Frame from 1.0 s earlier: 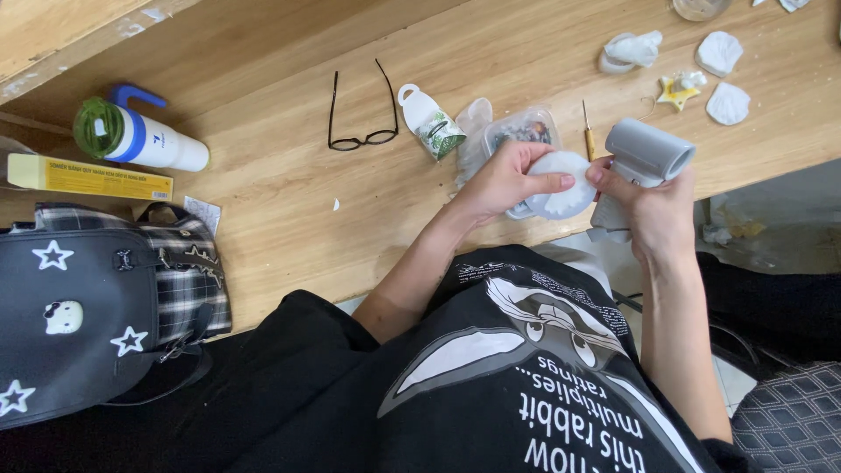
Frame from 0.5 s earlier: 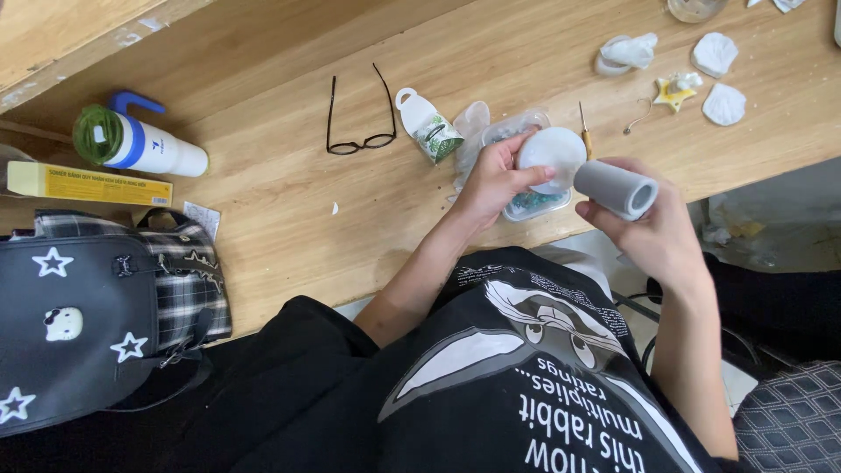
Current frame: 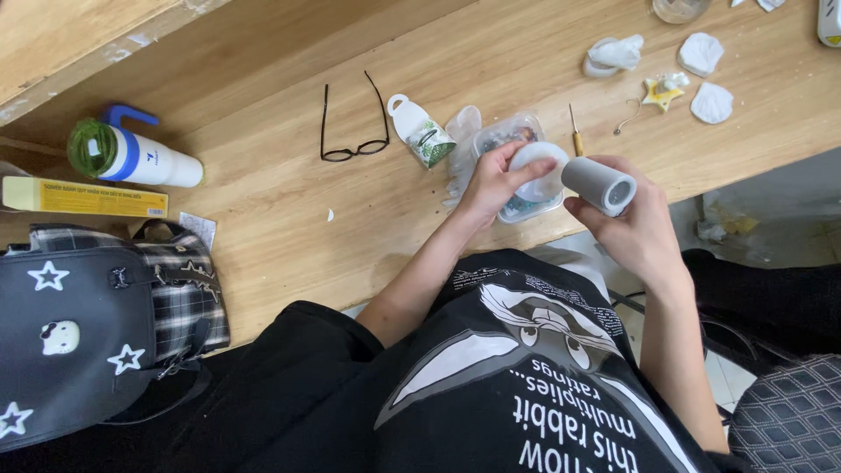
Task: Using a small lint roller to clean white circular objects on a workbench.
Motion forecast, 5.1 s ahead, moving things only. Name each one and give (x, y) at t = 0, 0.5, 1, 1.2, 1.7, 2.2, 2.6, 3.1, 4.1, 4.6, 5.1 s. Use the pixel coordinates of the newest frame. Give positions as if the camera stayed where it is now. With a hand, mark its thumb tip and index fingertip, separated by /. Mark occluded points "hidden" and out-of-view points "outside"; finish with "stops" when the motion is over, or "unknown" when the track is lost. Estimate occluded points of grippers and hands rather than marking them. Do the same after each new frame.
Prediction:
white round disc: (539, 172) (519, 162) (516, 172) (519, 173) (508, 165) stops
grey handheld cylindrical roller tool: (598, 187) (604, 204) (613, 174) (606, 168) (585, 158) (579, 157) (572, 184) (547, 179) (623, 188) (603, 194) (590, 193)
left hand: (550, 168)/(548, 147) (539, 163)/(529, 145) (523, 169)/(520, 174) (521, 151)/(522, 163) (492, 173)/(494, 173) (492, 209)/(483, 207) (502, 225)/(500, 218) (557, 406)/(574, 362) (505, 242)/(504, 230) (512, 233)/(510, 232) (511, 225)/(510, 224)
right hand: (569, 207)/(580, 170) (576, 219)/(591, 187) (593, 194)/(602, 162) (594, 191)/(594, 158) (585, 182)/(573, 152) (581, 185)/(564, 156) (580, 187)/(566, 156) (558, 186)/(545, 152) (596, 207)/(601, 184) (579, 214)/(582, 187) (567, 215)/(570, 189)

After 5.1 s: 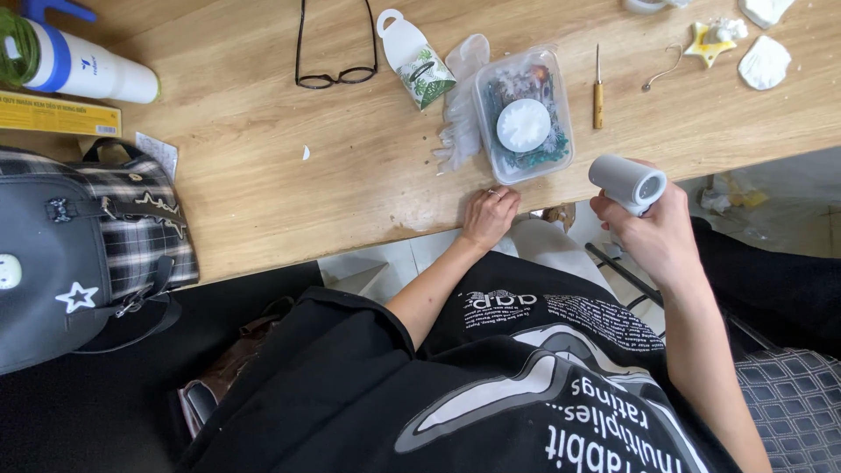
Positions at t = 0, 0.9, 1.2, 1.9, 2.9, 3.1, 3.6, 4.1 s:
grey handheld cylindrical roller tool: (627, 183) (599, 186) (605, 185) (603, 186) outside outside outside (742, 127)
left hand: (516, 201)/(515, 200) (499, 224)/(510, 213) (497, 220)/(505, 213) (503, 226)/(502, 213) outside outside outside (539, 135)/(530, 143)
right hand: (595, 206)/(603, 174) (576, 209)/(579, 176) (581, 208)/(584, 177) (580, 211)/(581, 177) (827, 203)/outside outside outside (720, 170)/(712, 124)

